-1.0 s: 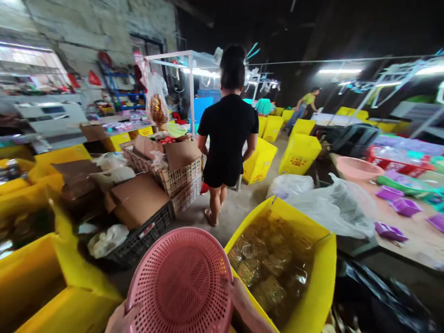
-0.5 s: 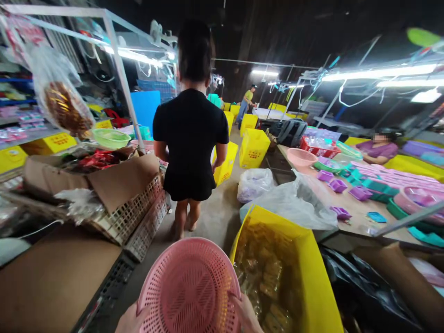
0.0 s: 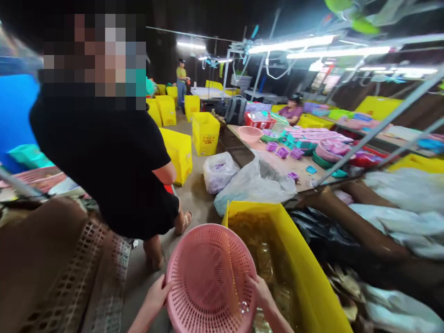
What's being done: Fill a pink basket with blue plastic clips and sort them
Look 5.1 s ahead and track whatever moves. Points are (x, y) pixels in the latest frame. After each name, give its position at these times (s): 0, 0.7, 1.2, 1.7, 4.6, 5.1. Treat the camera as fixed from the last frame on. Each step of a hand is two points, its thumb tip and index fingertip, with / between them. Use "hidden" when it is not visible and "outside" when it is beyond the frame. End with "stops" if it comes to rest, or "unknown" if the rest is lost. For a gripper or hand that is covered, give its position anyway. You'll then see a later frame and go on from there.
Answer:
pink perforated plastic basket: (211, 279) (274, 259) (269, 240) (265, 223) (270, 215) (270, 215)
translucent plastic bag of blue clips: (253, 187) (253, 187) (253, 187) (261, 184) (235, 191) (252, 186)
left hand: (174, 284)/(173, 284) (209, 201)/(210, 201) (238, 177)/(239, 173) (252, 183)/(253, 182) unknown
right hand: (242, 276)/(242, 281) (272, 279)/(273, 284) unknown

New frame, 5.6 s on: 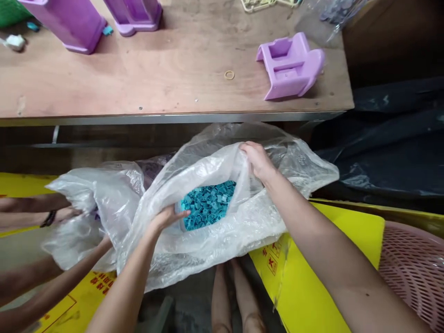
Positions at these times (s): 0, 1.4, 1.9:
translucent plastic bag of blue clips: (222, 203) (213, 194) (216, 200)
left hand: (189, 210)/(180, 194) (176, 180)/(166, 177) (192, 194)/(176, 187)
right hand: (241, 146)/(241, 147) (195, 210)/(190, 211) (210, 209)/(209, 204)

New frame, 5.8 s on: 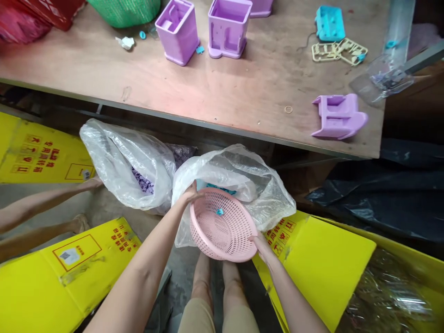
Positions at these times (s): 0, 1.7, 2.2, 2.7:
pink perforated plastic basket: (223, 225) (199, 249) (204, 253) (208, 255)
translucent plastic bag of blue clips: (232, 185) (231, 201) stops
left hand: (203, 191)/(197, 178) (185, 220)/(192, 207) (188, 219)/(196, 208) (189, 224)/(196, 211)

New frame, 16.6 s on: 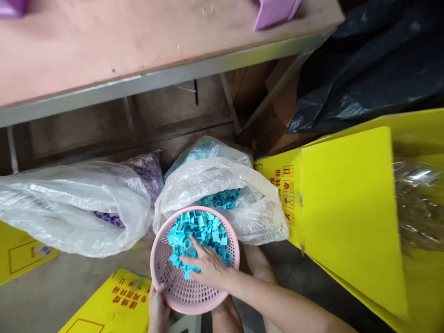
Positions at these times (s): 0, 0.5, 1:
pink perforated plastic basket: (195, 260) (232, 282) hidden
bunch of blue plastic clips: (198, 240) (232, 308) hidden
left hand: (168, 282)/(164, 273) (174, 306)/(171, 270) unknown
right hand: (190, 276)/(180, 261) (245, 302)/(225, 269) unknown

